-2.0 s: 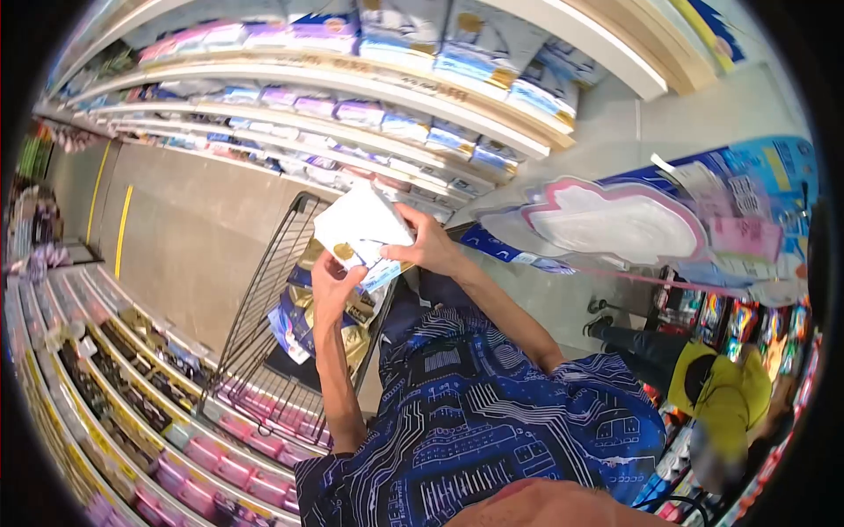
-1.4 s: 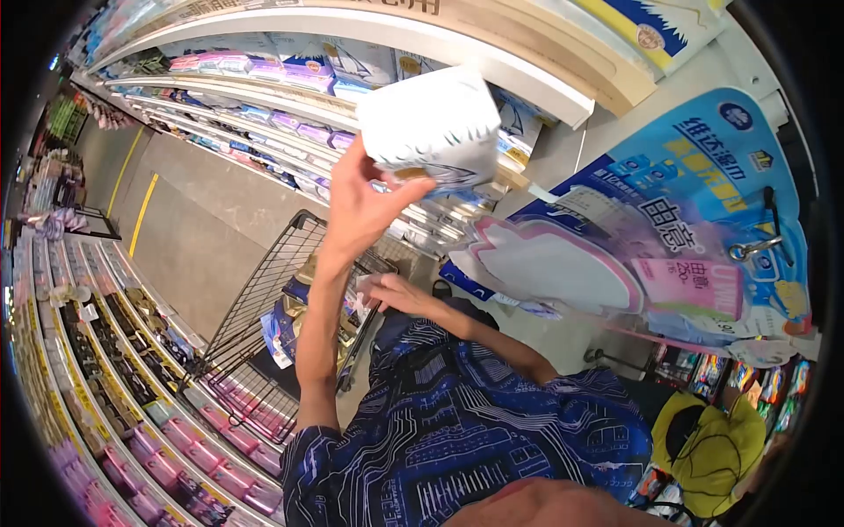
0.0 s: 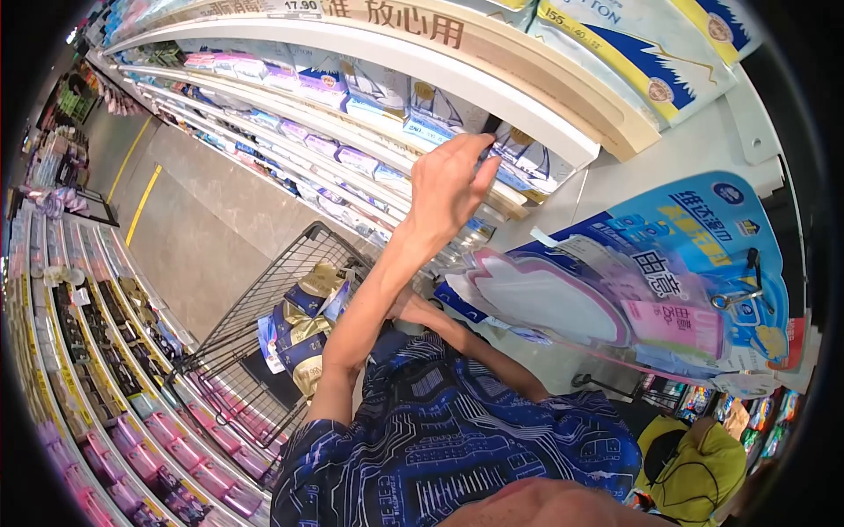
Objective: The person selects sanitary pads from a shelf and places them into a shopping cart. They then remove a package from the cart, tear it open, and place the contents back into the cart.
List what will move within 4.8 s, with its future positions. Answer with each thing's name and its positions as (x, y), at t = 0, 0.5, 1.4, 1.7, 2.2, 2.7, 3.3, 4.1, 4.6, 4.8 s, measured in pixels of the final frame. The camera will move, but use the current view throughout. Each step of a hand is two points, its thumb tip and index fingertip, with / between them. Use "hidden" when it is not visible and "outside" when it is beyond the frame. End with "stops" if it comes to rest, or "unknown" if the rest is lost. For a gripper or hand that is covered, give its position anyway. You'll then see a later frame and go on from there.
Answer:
black wire shopping cart: (274, 336) (277, 350) (288, 357) (284, 356) (285, 357) (309, 370) (324, 385) (317, 396) (323, 385) (322, 383)
left hand: (497, 165)/(489, 138) (498, 177)/(482, 157) (343, 382)/(330, 388) (341, 375)/(330, 382) (342, 372)/(331, 381) (368, 383)/(355, 396) (388, 391)/(376, 403) stops
right hand: (371, 307)/(372, 294) (381, 307)/(370, 299) (372, 318)/(385, 332) (373, 310)/(377, 322) (377, 308)/(379, 319) (396, 318)/(403, 331) (413, 323)/(418, 330) (417, 328)/(424, 338) (413, 325)/(420, 329) (414, 327)/(422, 331)

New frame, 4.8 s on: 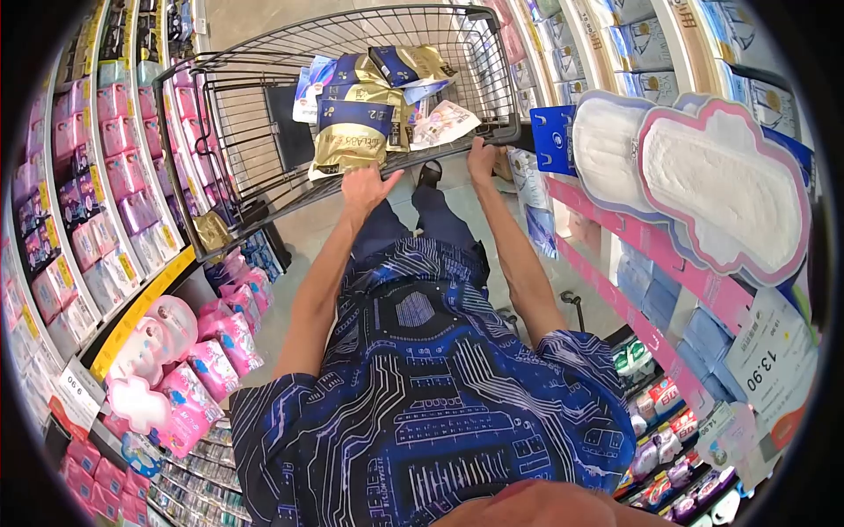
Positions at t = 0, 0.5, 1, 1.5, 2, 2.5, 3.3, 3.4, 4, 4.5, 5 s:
black wire shopping cart: (343, 113) (353, 118) (328, 132) (321, 139) (319, 144) (320, 146) (324, 144) (324, 141) (325, 140) (314, 134) (295, 121)
gold and navy sanitary pants bag: (411, 65) (411, 65) (411, 65) (411, 65) (411, 65) (411, 65) (434, 127) (431, 116) (439, 101) (444, 93) (381, 127)
left hand: (401, 173)/(373, 172) (390, 184)/(370, 171) (311, 214)/(295, 208) (298, 218)/(284, 219) (293, 219)/(281, 220) (295, 220)/(281, 219) (296, 219)/(284, 220) (297, 217)/(284, 218) (296, 212)/(285, 213) (301, 200)/(287, 204) (249, 213)/(258, 203)
right hand: (476, 138)/(474, 149) (497, 153)/(491, 164) (485, 163)/(479, 175) (464, 172)/(455, 187) (458, 174)/(455, 192) (454, 157)/(443, 144) (446, 119)/(447, 113) (446, 110)/(447, 107) (462, 110)/(460, 107) (448, 127)/(447, 122) (328, 195)/(330, 185)

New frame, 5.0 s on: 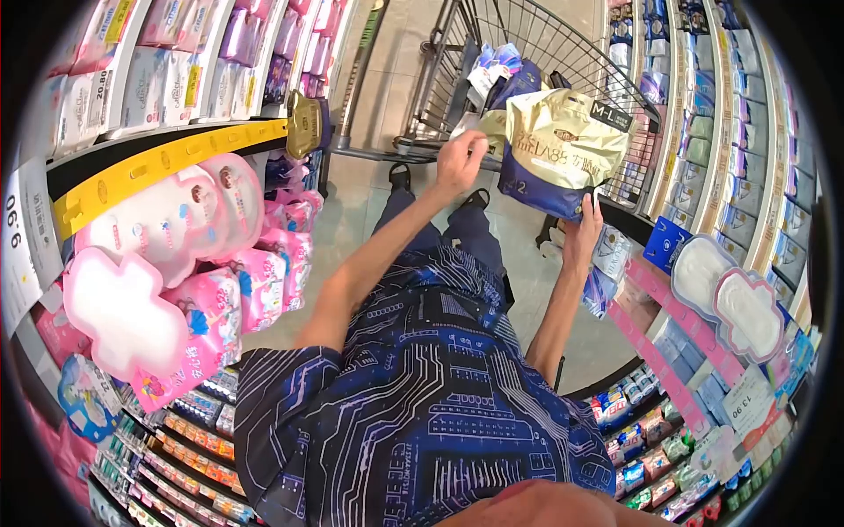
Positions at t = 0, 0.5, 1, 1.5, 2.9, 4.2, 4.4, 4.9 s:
gold and navy sanitary pants bag: (562, 152) (477, 137) (441, 129) (394, 116) (312, 104) (316, 63) (307, 71) (294, 99)
left hand: (485, 143)/(483, 138) (423, 117)/(410, 93) (386, 107)/(390, 113) (320, 88)/(331, 92) (252, 111)/(267, 115) (256, 88)/(254, 82) (252, 100)/(246, 91) (235, 110)/(231, 107)
right hand: (588, 195)/(584, 186) (527, 167)/(520, 158) (497, 137)/(486, 133) (476, 111)/(454, 110) (489, 151)/(493, 150) (280, 59)/(275, 88) (276, 66)/(271, 95) (261, 76)/(272, 66)

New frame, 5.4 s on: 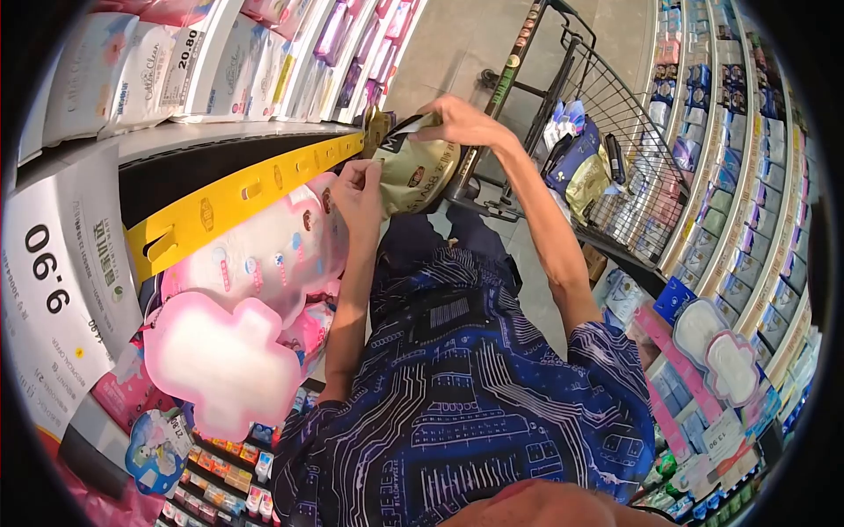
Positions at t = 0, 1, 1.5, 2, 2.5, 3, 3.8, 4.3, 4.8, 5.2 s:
gold and navy sanitary pants bag: (417, 166) (407, 144) (405, 148) (402, 158) (407, 144) (409, 142) (403, 143) (404, 154) (394, 154) (381, 144)
left hand: (377, 166)/(378, 162) (349, 143)/(348, 140) (357, 135)/(357, 131) (359, 133)/(359, 129) (360, 138)/(360, 133) (367, 141)/(363, 136) (370, 141)/(364, 134) (376, 151)/(365, 141) (375, 152)/(358, 144) (369, 156)/(351, 146)
right hand: (417, 139)/(412, 128) (397, 133)/(392, 123) (389, 133)/(384, 124) (383, 134)/(390, 123) (389, 122)/(397, 111) (392, 119)/(397, 107) (387, 120)/(393, 105) (384, 129)/(395, 117) (395, 127)/(395, 118) (400, 128)/(401, 115)

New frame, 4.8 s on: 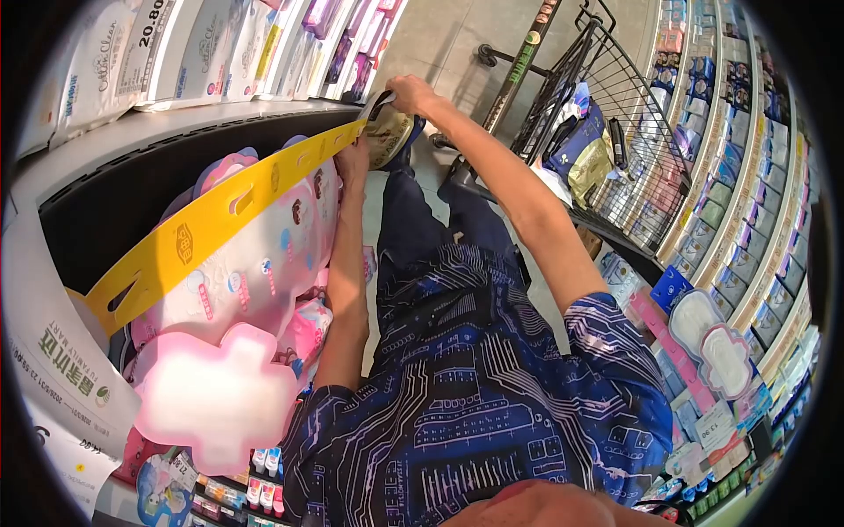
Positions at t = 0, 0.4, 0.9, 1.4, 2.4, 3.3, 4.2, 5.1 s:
black wire shopping cart: (604, 134) (604, 134) (604, 134) (596, 151) (599, 130) stops
gold and navy sanitary pants bag: (390, 133) (379, 123) (375, 122) (374, 128) (374, 128) (374, 128) (374, 128) hidden
gold and navy sanitary pants bag: (583, 153) (583, 153) (583, 153) (588, 152) (599, 144) (583, 158) (528, 160) (353, 173)
left hand: (370, 131)/(352, 123) (363, 135)/(343, 124) (372, 151)/(339, 145) (456, 155)/(460, 163) (485, 101)/(474, 107) (553, 192)/(527, 194) (450, 193)/(445, 191) (327, 155)/(317, 145)
right hand: (392, 103)/(392, 94) (402, 106)/(403, 91) (569, 169)/(561, 176) (550, 152)/(567, 158) (583, 135)/(578, 146) (547, 233)/(554, 226) (594, 191)/(582, 178) (364, 151)/(361, 143)

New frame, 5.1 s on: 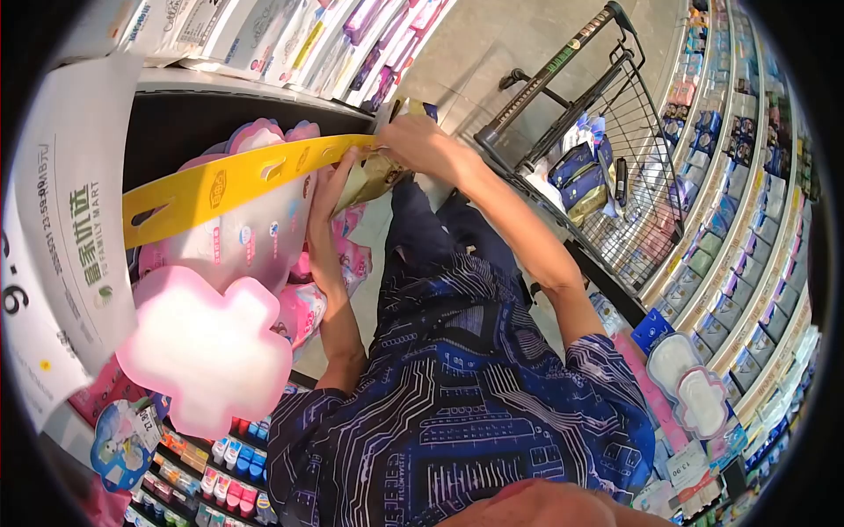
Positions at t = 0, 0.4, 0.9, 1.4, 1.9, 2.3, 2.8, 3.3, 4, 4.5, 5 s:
gold and navy sanitary pants bag: (376, 171) (379, 164) (387, 158) (386, 159) (384, 154) (383, 146) (414, 135) (440, 129) (453, 133) (512, 149) (512, 149)
gold and navy sanitary pants bag: (580, 182) (580, 182) (580, 182) (580, 182) (580, 182) (580, 182) (580, 182) (582, 182) (577, 183) (630, 166) (601, 180)
left hand: (355, 150)/(347, 139) (356, 147)/(358, 139) (363, 149)/(365, 143) (365, 151)/(365, 142) (362, 152)/(358, 140) (365, 151)/(358, 140) (379, 155)/(354, 140) (445, 198)/(415, 167) (464, 203)/(448, 173) (592, 195)/(584, 161) (592, 198)/(579, 169)
right hand: (391, 153)/(389, 145) (390, 136)/(394, 132) (384, 143)/(390, 131) (380, 145)/(395, 137) (387, 139)/(392, 135) (377, 131)/(379, 119) (588, 161)/(589, 167) (560, 170)/(573, 181) (572, 186)/(571, 195) (625, 212)/(627, 217) (648, 214)/(643, 220)

